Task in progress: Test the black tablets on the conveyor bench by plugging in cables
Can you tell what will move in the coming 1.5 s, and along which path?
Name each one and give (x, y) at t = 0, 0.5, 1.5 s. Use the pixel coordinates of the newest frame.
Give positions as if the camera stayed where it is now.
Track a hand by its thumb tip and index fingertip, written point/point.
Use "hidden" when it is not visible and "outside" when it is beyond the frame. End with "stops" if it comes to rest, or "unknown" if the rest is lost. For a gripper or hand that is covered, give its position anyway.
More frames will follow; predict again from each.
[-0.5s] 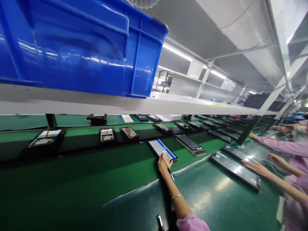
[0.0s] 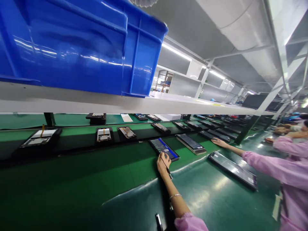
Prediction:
black tablet with blue-striped screen: (165, 150) (166, 160) (166, 160)
short black cable with silver USB drive: (167, 169) (135, 189) outside
right hand: (160, 156)/(159, 154) (119, 183)/(117, 184) outside

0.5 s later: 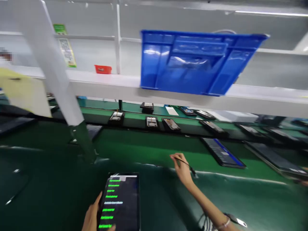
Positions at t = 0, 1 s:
black tablet with barcode stickers: (120, 204) (122, 214)
short black cable with silver USB drive: (187, 165) (122, 167)
left hand: (110, 213)/(98, 193) (88, 223)/(97, 211)
right hand: (173, 156)/(171, 156) (118, 170)/(120, 171)

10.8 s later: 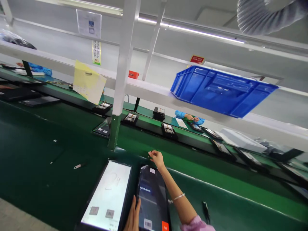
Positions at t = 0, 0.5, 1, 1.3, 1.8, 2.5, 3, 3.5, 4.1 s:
short black cable with silver USB drive: (148, 156) (143, 155) stops
right hand: (148, 152)/(149, 155) (146, 160)/(146, 159) (146, 162)/(146, 163) (153, 162)/(153, 164) (173, 174)/(171, 172) stops

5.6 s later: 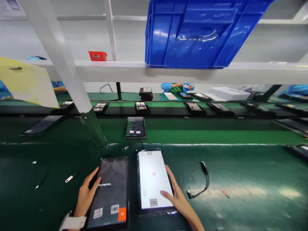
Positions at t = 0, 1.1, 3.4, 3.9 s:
black tablet with barcode stickers: (111, 191) (110, 191) hidden (128, 148)
short black cable with silver USB drive: (135, 143) (135, 143) (135, 143) (183, 164)
right hand: (163, 189)/(166, 167) (164, 188)/(165, 167) (107, 167)/(105, 167) (187, 170)/(186, 178)

